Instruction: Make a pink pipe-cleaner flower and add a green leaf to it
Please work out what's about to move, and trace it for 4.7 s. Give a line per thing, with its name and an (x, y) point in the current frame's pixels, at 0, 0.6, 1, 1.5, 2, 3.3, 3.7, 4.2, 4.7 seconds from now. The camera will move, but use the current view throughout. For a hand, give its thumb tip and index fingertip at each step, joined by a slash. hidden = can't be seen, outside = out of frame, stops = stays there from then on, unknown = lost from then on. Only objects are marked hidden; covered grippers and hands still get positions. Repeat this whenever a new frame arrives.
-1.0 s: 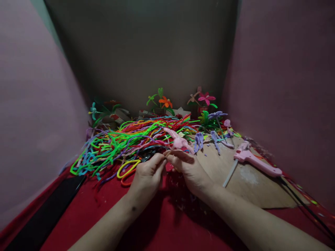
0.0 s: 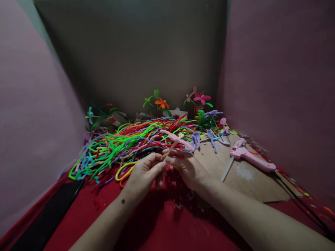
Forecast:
pink pipe-cleaner flower: (176, 139) (175, 137) (174, 136) (177, 135) (177, 139) (173, 136) (174, 136) (198, 138) (203, 139)
yellow tape roll: hidden hidden hidden hidden hidden hidden hidden (189, 171) (190, 161)
left hand: (169, 163)/(167, 166) (166, 159)/(165, 164) (165, 160)/(165, 165) (169, 163)/(167, 163) (165, 163)/(168, 161) (166, 161)/(166, 163) (166, 163)/(166, 167) (186, 172)/(186, 179) (188, 167)/(189, 170)
right hand: (166, 159)/(164, 157) (166, 159)/(163, 155) (167, 160)/(163, 156) (169, 154)/(167, 156) (166, 157)/(163, 157) (166, 158)/(162, 155) (167, 158)/(165, 158) (189, 157)/(194, 160) (193, 154)/(194, 155)

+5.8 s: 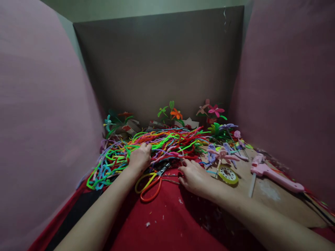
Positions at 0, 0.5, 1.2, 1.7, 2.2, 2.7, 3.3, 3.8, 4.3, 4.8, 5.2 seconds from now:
green pipe cleaner: hidden hidden (151, 147) (158, 137) (169, 147) (158, 143) (158, 144) (159, 142) (159, 142) (163, 154) (177, 168)
green pipe cleaner: hidden hidden hidden hidden hidden hidden hidden (142, 154) (80, 133) (156, 151) (175, 168)
left hand: (150, 150)/(150, 151) (140, 145)/(140, 145) (144, 153)/(144, 157) (152, 156)/(152, 141) (130, 144)/(133, 142) (131, 148)/(135, 149) (124, 148)/(129, 142) (142, 157)/(139, 164) (89, 140)/(92, 143) (159, 156)/(160, 159) (177, 168)/(174, 186)
right hand: (181, 176)/(180, 173) (180, 172)/(177, 172) (155, 154)/(150, 151) (155, 135)/(151, 138) (161, 138)/(160, 139) (151, 142)/(149, 144) (154, 143)/(150, 144) (155, 143)/(152, 144) (155, 141)/(151, 140) (165, 165)/(157, 158) (175, 178)/(168, 148)

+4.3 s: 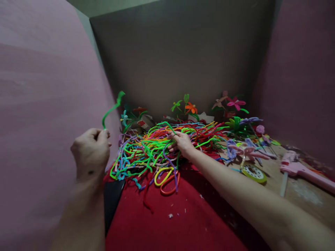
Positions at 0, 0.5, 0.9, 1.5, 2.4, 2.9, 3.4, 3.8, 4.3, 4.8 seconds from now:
green pipe cleaner: (175, 136) (186, 147) (201, 162) (199, 167) (198, 165) (198, 165) (199, 166) (199, 168) (202, 168) (201, 174)
green pipe cleaner: (105, 125) (179, 144) (199, 162) (194, 163) (197, 163) (197, 163) (197, 165) (198, 167) (202, 163) (195, 164)
left hand: (113, 132)/(116, 135) (184, 149)/(183, 152) (203, 162)/(200, 180) (200, 166)/(196, 174) (204, 169)/(198, 166) (199, 171)/(199, 167) (190, 169)/(197, 166) (199, 173)/(201, 170) (199, 174)/(201, 170) (196, 169)/(195, 166)
right hand: (171, 134)/(168, 134) (189, 158)/(180, 151) (200, 172)/(188, 142) (199, 171)/(196, 165) (196, 165)/(199, 172) (198, 165)/(200, 170) (198, 166)/(201, 170) (199, 168)/(201, 173) (199, 168)/(206, 175) (199, 174)/(198, 173)

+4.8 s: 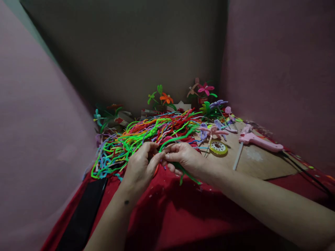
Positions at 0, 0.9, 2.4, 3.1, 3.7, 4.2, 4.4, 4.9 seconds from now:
green pipe cleaner: (166, 158) (157, 161) (158, 167) (161, 162) (164, 159) (162, 163) (161, 161) (155, 162)
green pipe cleaner: (161, 150) (155, 159) (154, 154) (158, 153) (164, 153) (164, 157) (163, 156) (152, 159)
left hand: (162, 154)/(163, 151) (147, 150)/(142, 158) (157, 160)/(150, 171) (159, 157)/(156, 167) (157, 164)/(163, 153) (166, 159)/(166, 157) (166, 158)/(164, 161) (136, 140)/(134, 145)
right hand: (163, 158)/(163, 157) (163, 176)/(160, 171) (160, 173)/(157, 175) (158, 163)/(162, 173) (162, 157)/(169, 162) (168, 167)/(168, 175) (166, 170)/(171, 178) (160, 168)/(162, 176)

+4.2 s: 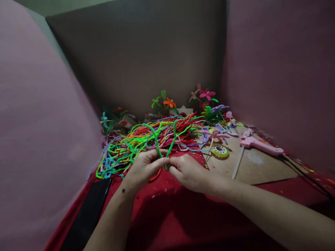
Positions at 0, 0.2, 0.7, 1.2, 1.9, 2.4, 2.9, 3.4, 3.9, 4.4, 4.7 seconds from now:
green pipe cleaner: (165, 163) (164, 161) (159, 161) (163, 151) (167, 151) (159, 154) (158, 155) (155, 154) (156, 150) (168, 156) (169, 157)
green pipe cleaner: (167, 158) (166, 156) (157, 159) (161, 148) (165, 149) (158, 152) (156, 153) (154, 152) (155, 148) (167, 154) (168, 155)
left hand: (169, 159)/(169, 157) (170, 158)/(167, 161) (142, 141)/(140, 145) (165, 151)/(167, 150) (168, 150)/(164, 154) (159, 147)/(154, 150) (159, 148)/(155, 150) (156, 146)/(152, 150) (161, 146)/(155, 154) (170, 151)/(166, 156) (171, 151)/(166, 157)
right hand: (171, 167)/(171, 175) (170, 170)/(174, 178) (164, 167)/(165, 175) (164, 154)/(171, 160) (167, 156)/(165, 163) (166, 169)/(163, 173) (169, 173)/(165, 174) (167, 171)/(165, 175) (165, 165)/(162, 174) (170, 162)/(169, 166) (171, 160)/(175, 163)

